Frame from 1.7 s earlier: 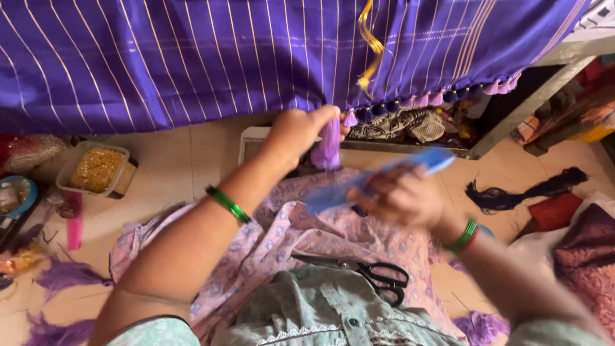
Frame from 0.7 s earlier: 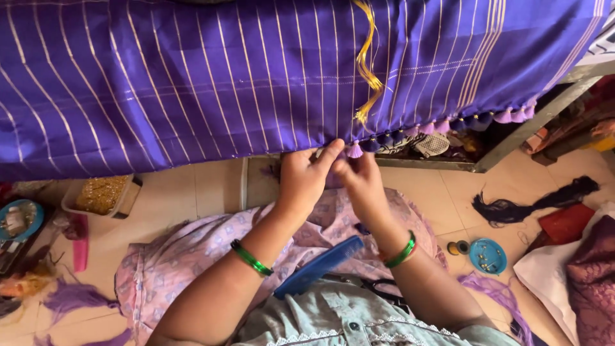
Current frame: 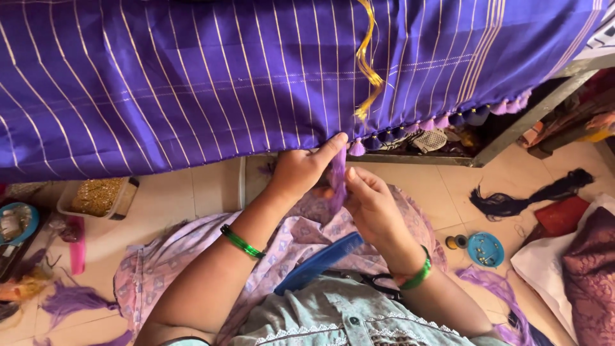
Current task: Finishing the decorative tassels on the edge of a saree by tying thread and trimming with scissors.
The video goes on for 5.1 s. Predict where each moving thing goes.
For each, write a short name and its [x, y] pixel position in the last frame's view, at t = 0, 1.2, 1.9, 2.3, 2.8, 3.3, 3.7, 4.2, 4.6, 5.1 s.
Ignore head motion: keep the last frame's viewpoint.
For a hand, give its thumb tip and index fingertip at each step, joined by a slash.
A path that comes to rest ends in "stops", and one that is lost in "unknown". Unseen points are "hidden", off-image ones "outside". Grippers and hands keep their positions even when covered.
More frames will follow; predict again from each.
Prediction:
light purple thread bundle: [338, 178] [342, 176] [342, 165] [335, 172] [340, 173] [331, 171] [327, 173] [335, 188] [334, 169] [327, 173]
left hand: [341, 138]/[341, 137] [343, 154]/[353, 151] [343, 141]/[345, 137] [336, 154]/[333, 147] [335, 145]/[342, 150] [340, 148]/[341, 150] [322, 138]/[329, 140] [329, 147]/[339, 151] [332, 141]/[338, 146] [329, 142]/[334, 145]
right hand: [352, 172]/[337, 176] [343, 192]/[335, 204] [342, 155]/[340, 152] [344, 134]/[344, 119] [352, 159]/[353, 150] [364, 170]/[357, 171] [544, 158]/[537, 168] [329, 184]/[311, 155] [329, 190]/[339, 161] [357, 199]/[351, 191]

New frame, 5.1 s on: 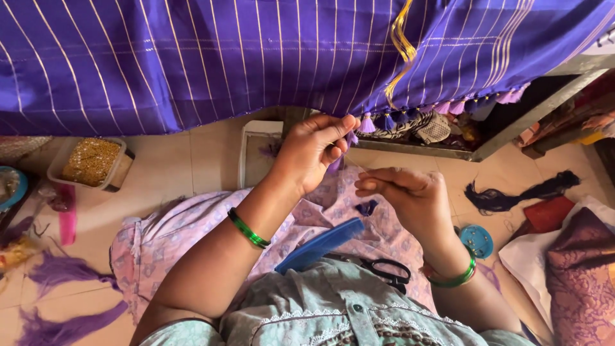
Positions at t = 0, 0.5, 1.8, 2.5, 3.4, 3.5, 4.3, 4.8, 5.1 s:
light purple thread bundle: [341, 154] [337, 156] [331, 157] hidden hidden [327, 124] [343, 128] [352, 129] [354, 146]
left hand: [346, 122]/[350, 125] [356, 126]/[348, 136] [343, 128]/[346, 128] [343, 126]/[342, 121] [342, 120]/[340, 118] [342, 117]/[336, 119] [343, 125]/[346, 117] [349, 131]/[346, 128] [336, 111]/[337, 124]
right hand: [371, 182]/[365, 174] [396, 159]/[396, 140] [349, 128]/[354, 115] [346, 106]/[337, 100] [341, 104]/[337, 100] [344, 107]/[345, 100] [341, 102]/[340, 101] [362, 120]/[359, 121] [360, 119]/[358, 121]

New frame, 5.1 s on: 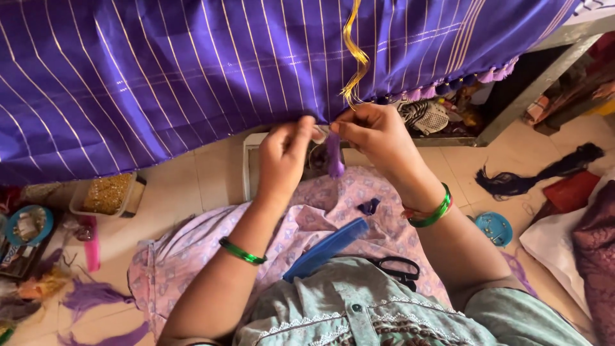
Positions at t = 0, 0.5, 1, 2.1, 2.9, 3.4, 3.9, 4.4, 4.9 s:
light purple thread bundle: [334, 154] [326, 155] hidden [329, 163] [338, 160] [339, 157] [326, 147] [328, 158] [330, 169]
left hand: [310, 124]/[315, 135] [326, 140]/[322, 143] [326, 142]/[322, 137] [326, 147]/[324, 143] [340, 156]/[338, 145] [320, 134]/[329, 123] [316, 127]/[314, 133] [341, 139]/[338, 132] [319, 136]/[319, 136]
right hand: [335, 127]/[335, 129] [332, 132]/[334, 128] [338, 133]/[328, 127] [336, 133]/[335, 128] [343, 135]/[350, 134] [356, 139]/[352, 134] [360, 147]/[337, 139] [355, 142]/[352, 137] [335, 135]/[325, 123]

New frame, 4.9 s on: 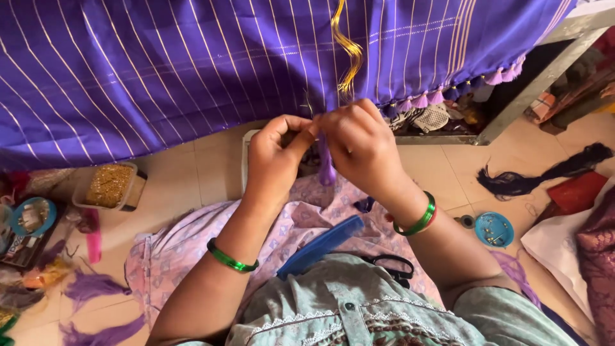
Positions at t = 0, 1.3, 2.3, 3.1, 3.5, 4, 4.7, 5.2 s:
black-handled scissors: [375, 261] [375, 261] [410, 278] [408, 175] [444, 155] [413, 130] [392, 128] [389, 124]
light purple thread bundle: [326, 161] [322, 160] [323, 137] [333, 141] [323, 146] [322, 146] stops
left hand: [316, 129]/[315, 129] [312, 150]/[308, 152] [320, 131]/[316, 134] [315, 133]/[314, 136] [331, 113]/[329, 129] [322, 128]/[333, 128] [319, 128]/[329, 131] [318, 127]/[326, 129]
right hand: [331, 128]/[321, 114] [347, 149]/[346, 150] [439, 294]/[419, 277] [426, 218]/[431, 211] [459, 198]/[466, 170] [433, 178]/[451, 144] [412, 180]/[429, 141] [410, 173]/[423, 140]

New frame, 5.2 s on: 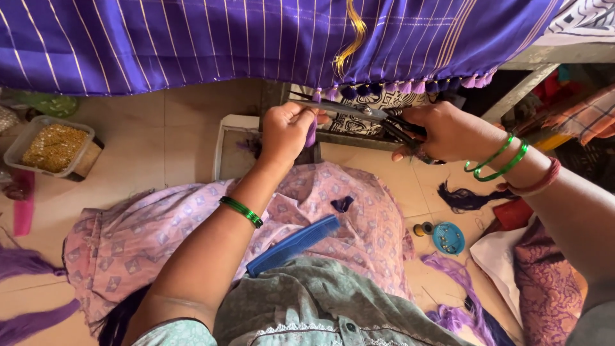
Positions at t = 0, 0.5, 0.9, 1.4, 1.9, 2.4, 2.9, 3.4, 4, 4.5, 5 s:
black-handled scissors: [380, 115] [392, 185] [330, 248] stops
light purple thread bundle: [311, 129] [288, 151] [294, 148] [288, 150] [295, 168] [378, 149] [337, 166] [349, 187] [330, 162] [333, 155] [318, 146]
thin sewing needle: hidden hidden hidden hidden hidden hidden hidden hidden [324, 132] [325, 125] [326, 117]
left hand: [315, 108]/[322, 112] [289, 135]/[295, 136] [283, 122]/[293, 125] [262, 146]/[253, 135] [307, 178]/[303, 158] [302, 166]/[296, 147] [329, 104]/[339, 111] [320, 98]/[333, 112] [317, 109]/[320, 110] [317, 125]/[321, 126] [321, 111]/[334, 130]
right hand: [397, 160]/[410, 132] [403, 211]/[406, 192] [338, 217]/[328, 208] [321, 138]/[318, 129] [305, 166]/[303, 161] [410, 145]/[416, 143] [339, 148]/[339, 145] [357, 160]/[354, 152] [334, 140]/[334, 138] [338, 133]/[335, 129] [347, 143]/[342, 131]

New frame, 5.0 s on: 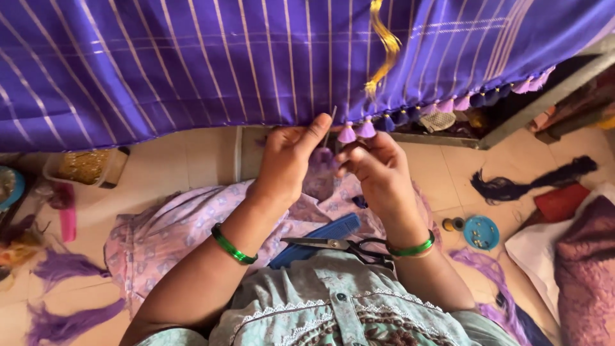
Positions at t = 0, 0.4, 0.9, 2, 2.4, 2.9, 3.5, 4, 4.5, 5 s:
black-handled scissors: [346, 245] [346, 245] [346, 245] [346, 245] [346, 245] [346, 245] [346, 245] [346, 245] [346, 245] [376, 239]
light purple thread bundle: [322, 158] [316, 158] [312, 161] [318, 148] [334, 147] [352, 113] [344, 159] [340, 229] [312, 226] [222, 211]
thin sewing needle: [330, 125] [326, 126] [322, 124] [340, 127] [360, 116] [420, 76] hidden hidden hidden hidden
left hand: [323, 119]/[340, 138] [320, 121]/[333, 135] [317, 118]/[332, 125] [324, 119]/[328, 119] [333, 125]/[348, 135] [329, 113]/[341, 119] [336, 139]/[337, 128] [308, 143]/[311, 127] [308, 219]/[311, 213] [217, 204]/[219, 199]
right hand: [355, 150]/[350, 135] [372, 143]/[368, 144] [363, 140]/[358, 144] [348, 122]/[354, 124] [384, 98]/[384, 99] [433, 66]/[436, 72] [398, 171]/[385, 172] [342, 208]/[346, 203] [331, 207]/[330, 193] [334, 263]/[334, 254]

